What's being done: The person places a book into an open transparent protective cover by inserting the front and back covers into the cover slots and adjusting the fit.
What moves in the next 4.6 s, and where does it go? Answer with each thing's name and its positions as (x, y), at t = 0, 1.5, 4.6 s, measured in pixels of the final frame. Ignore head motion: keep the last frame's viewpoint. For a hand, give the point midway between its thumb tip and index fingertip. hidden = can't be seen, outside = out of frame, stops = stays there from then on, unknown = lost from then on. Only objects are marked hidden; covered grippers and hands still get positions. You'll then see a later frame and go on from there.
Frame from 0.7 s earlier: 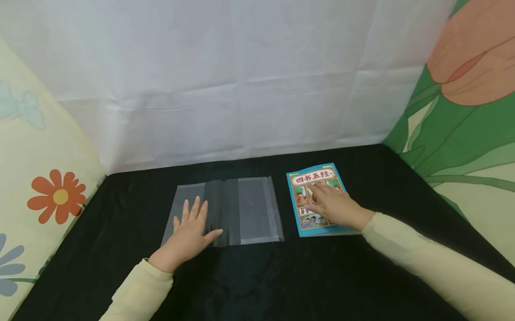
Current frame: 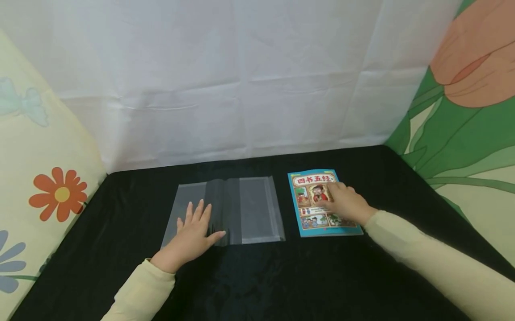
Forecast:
right hand: (333, 194) (347, 200) (349, 196)

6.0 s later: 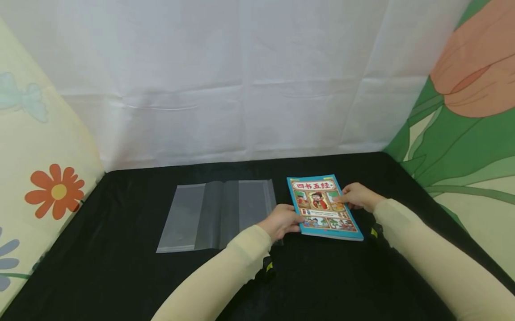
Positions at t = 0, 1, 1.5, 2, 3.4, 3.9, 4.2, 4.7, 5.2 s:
blue illustrated book: (323, 207) (308, 207) (299, 208) (294, 209) (273, 210) (267, 210) (263, 210) (259, 209) (255, 209)
left hand: (315, 215) (297, 216) (287, 219) (279, 219) (260, 221) (254, 222) (250, 221) (246, 220) (241, 221)

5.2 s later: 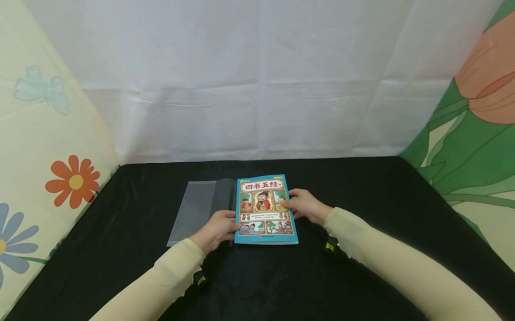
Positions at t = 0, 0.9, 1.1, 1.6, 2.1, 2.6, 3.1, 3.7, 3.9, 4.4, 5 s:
left hand: (251, 220) (244, 218) (243, 216) (241, 213) (231, 208) (211, 220) (209, 223) stops

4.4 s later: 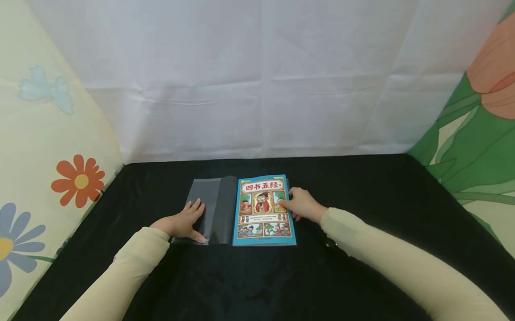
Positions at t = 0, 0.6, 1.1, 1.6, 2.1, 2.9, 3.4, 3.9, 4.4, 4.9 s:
blue illustrated book: (264, 209) (264, 208) (262, 207) (260, 208) (261, 211) (256, 209) (257, 210) (256, 210) (255, 214) (253, 214)
right hand: (293, 201) (292, 197) (286, 181) (265, 174) (251, 174) (231, 200) (232, 210) (229, 213) (227, 217) (226, 216)

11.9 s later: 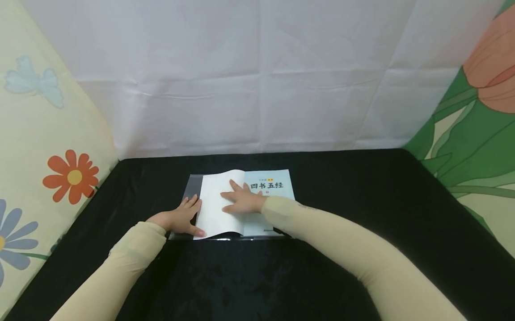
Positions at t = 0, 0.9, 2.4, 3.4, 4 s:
right hand: (232, 200) (232, 203) (238, 209) unknown

